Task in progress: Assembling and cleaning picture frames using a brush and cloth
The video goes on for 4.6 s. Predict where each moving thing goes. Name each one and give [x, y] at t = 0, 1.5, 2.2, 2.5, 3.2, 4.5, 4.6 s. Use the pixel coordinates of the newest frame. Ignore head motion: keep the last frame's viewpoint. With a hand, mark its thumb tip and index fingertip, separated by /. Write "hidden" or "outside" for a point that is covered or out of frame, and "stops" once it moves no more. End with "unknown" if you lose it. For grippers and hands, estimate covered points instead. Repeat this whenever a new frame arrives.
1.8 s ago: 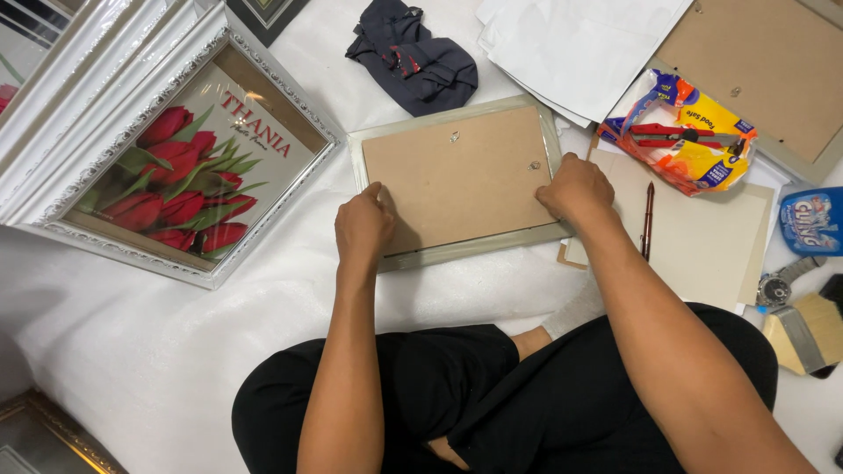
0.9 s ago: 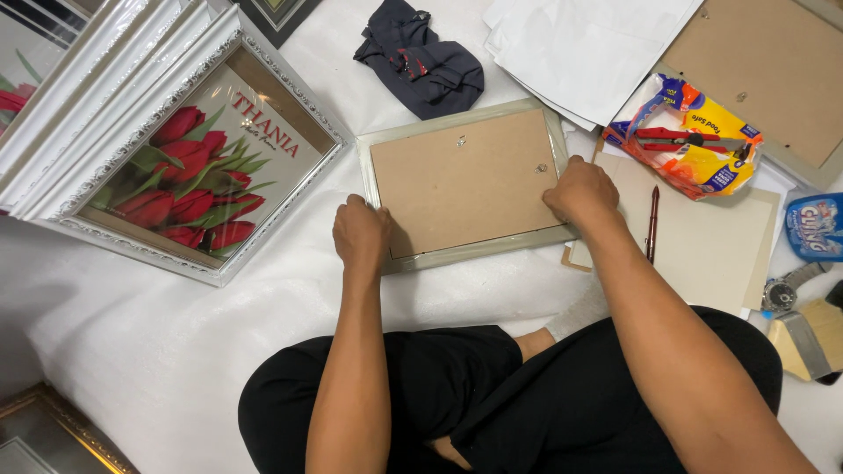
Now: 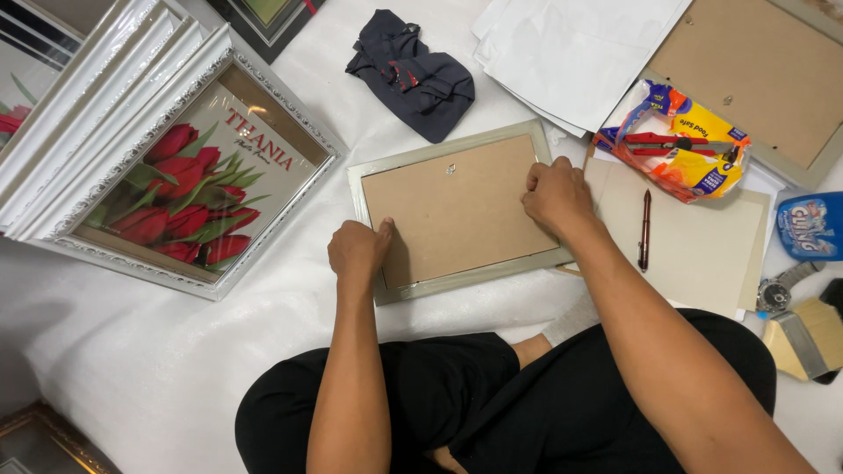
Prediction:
paintbrush with orange-tipped wooden handle: [793, 345] [793, 345] [793, 345] [793, 345] [824, 324] [490, 210] [465, 226]
left hand: [385, 224]/[367, 244] [395, 230]/[363, 233] [429, 206]/[384, 198] [481, 224]/[444, 200] [455, 217]/[435, 200] [413, 251]/[349, 208] [412, 253]/[345, 209]
right hand: [532, 197]/[535, 193] [545, 199]/[563, 176] [617, 126]/[639, 115] [519, 179]/[526, 161] [755, 303]/[775, 334] [492, 231]/[491, 215] [457, 232]/[458, 226]

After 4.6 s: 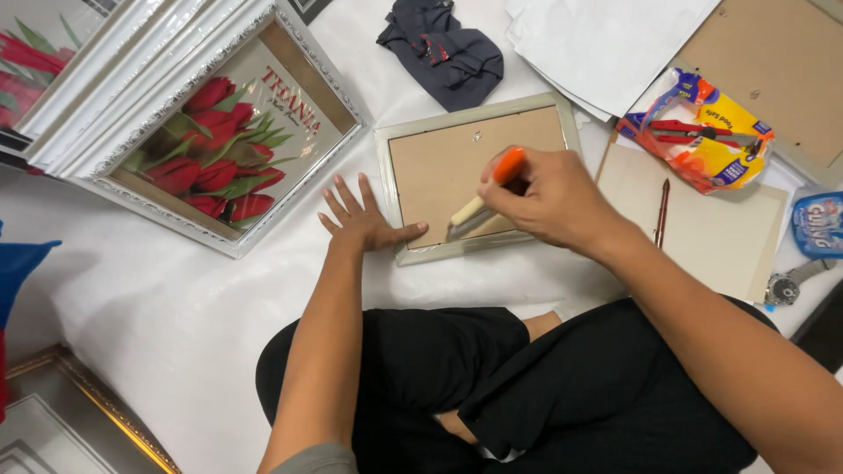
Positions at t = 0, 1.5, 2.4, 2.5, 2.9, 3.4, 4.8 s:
paintbrush with orange-tipped wooden handle: [479, 201] [611, 151] [584, 101] [596, 155] [583, 102] [574, 123] [446, 208]
left hand: [426, 224]/[360, 178] [422, 226]/[355, 176] [424, 224]/[357, 176] [425, 225]/[358, 174] [424, 222]/[358, 174] [424, 223]/[358, 173] [401, 173]/[363, 173]
right hand: [487, 191]/[488, 185] [611, 141]/[643, 148] [578, 96]/[579, 86] [589, 134]/[594, 139] [582, 93]/[583, 84] [571, 128]/[570, 98] [442, 208]/[435, 193]

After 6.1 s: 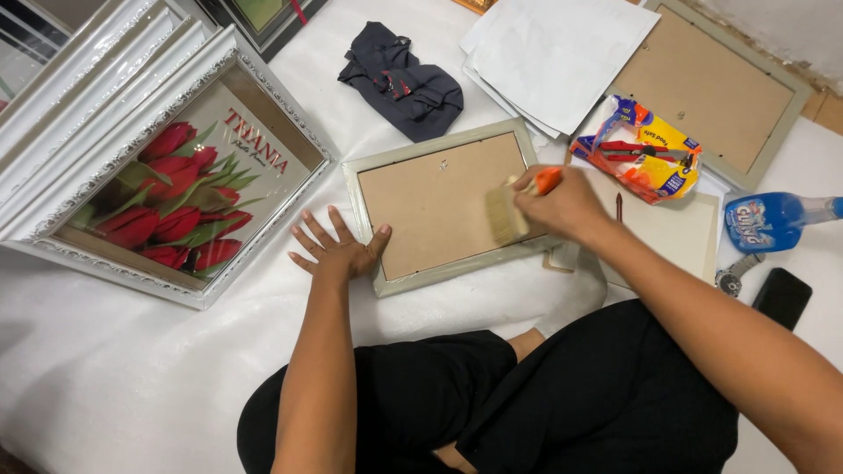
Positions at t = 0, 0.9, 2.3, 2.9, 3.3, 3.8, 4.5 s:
white picture frame with brown backing: [450, 207] [450, 207] [440, 202] [441, 202] [453, 192] [524, 148] [495, 140]
paintbrush with orange-tipped wooden handle: [522, 200] [555, 202] [602, 224] stops
left hand: [385, 220]/[330, 209] [385, 220]/[326, 210] [386, 241]/[348, 226] [388, 258]/[359, 227] [382, 223]/[338, 226] [433, 207]/[397, 204] [549, 140]/[477, 72]
right hand: [523, 204]/[518, 192] [538, 203]/[546, 184] [530, 215]/[508, 187] [530, 215]/[506, 182] [531, 178]/[532, 164] [617, 139]/[611, 107] [532, 182]/[502, 161]

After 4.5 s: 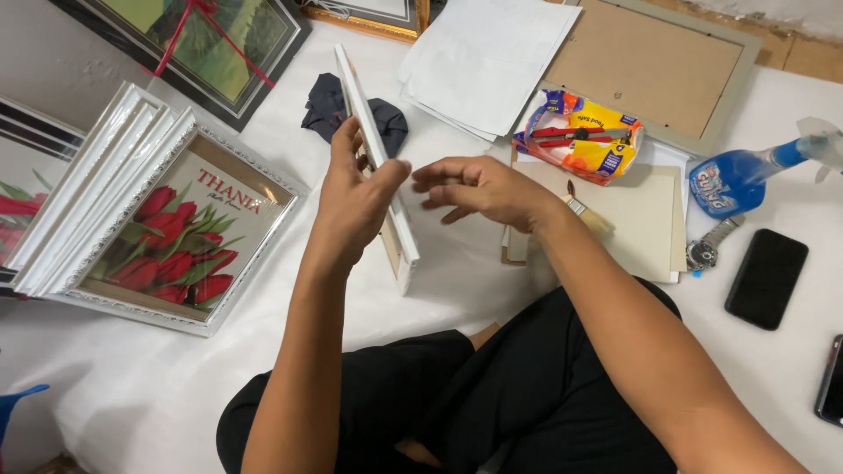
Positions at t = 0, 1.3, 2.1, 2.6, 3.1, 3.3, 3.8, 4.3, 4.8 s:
white picture frame with brown backing: [378, 169] [329, 226] [342, 211] [370, 216] [383, 233] [378, 222] [378, 226] [335, 175] [293, 188]
left hand: [411, 160]/[359, 117] [335, 217]/[302, 152] [352, 206]/[308, 136] [379, 201]/[343, 147] [392, 205]/[346, 151] [386, 188]/[340, 134] [382, 199]/[347, 155] [351, 194]/[322, 132] [305, 203]/[287, 135]
right hand: [434, 194]/[415, 180] [453, 205]/[453, 184] [461, 418]/[471, 414] outside/[487, 473] outside outside outside [491, 272]/[487, 279] [383, 155]/[376, 138]

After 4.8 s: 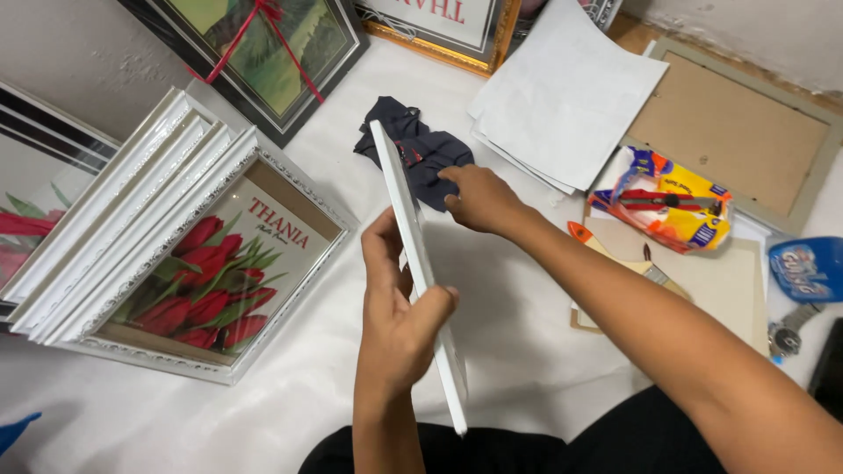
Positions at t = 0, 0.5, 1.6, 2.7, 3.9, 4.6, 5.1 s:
white picture frame with brown backing: [420, 274] [415, 268] [431, 270] [414, 285] [413, 294] [409, 290] [405, 291]
dark gray cloth: [419, 151] [419, 159] [464, 303] [464, 305] [418, 208] [465, 357] [428, 221]
left hand: [446, 304]/[413, 203] [438, 300]/[406, 197] [447, 310]/[412, 215] [435, 315]/[403, 230] [454, 307]/[411, 240] [436, 315]/[402, 228] [446, 297]/[406, 232]
right hand: [456, 200]/[446, 178] [435, 145]/[433, 159] [467, 324]/[441, 294] [460, 303]/[456, 289] [434, 210]/[400, 225] [471, 361]/[446, 355] [465, 259]/[415, 250]

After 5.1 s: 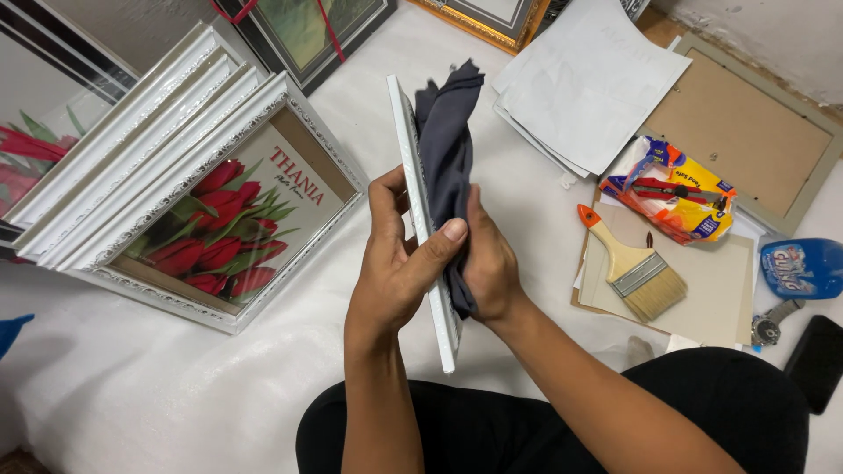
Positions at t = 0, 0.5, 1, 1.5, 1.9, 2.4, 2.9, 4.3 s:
white picture frame with brown backing: [423, 224] [434, 219] [431, 223] [405, 233] [410, 228] [409, 234] [428, 233] [554, 220]
dark gray cloth: [448, 165] [469, 273] [546, 348] [452, 277] [461, 237] [419, 159] [482, 335] hidden
left hand: [465, 227]/[426, 171] [470, 231]/[428, 172] [468, 234]/[427, 174] [420, 248]/[396, 174] [434, 246]/[407, 182] [428, 234]/[407, 180] [436, 234]/[409, 180] [456, 231]/[426, 228]
right hand: [480, 204]/[429, 196] [454, 261]/[452, 252] [531, 311]/[523, 337] [461, 309]/[444, 283] [450, 219]/[446, 216] [437, 202]/[402, 163] [495, 324]/[487, 342] [623, 196]/[639, 197]

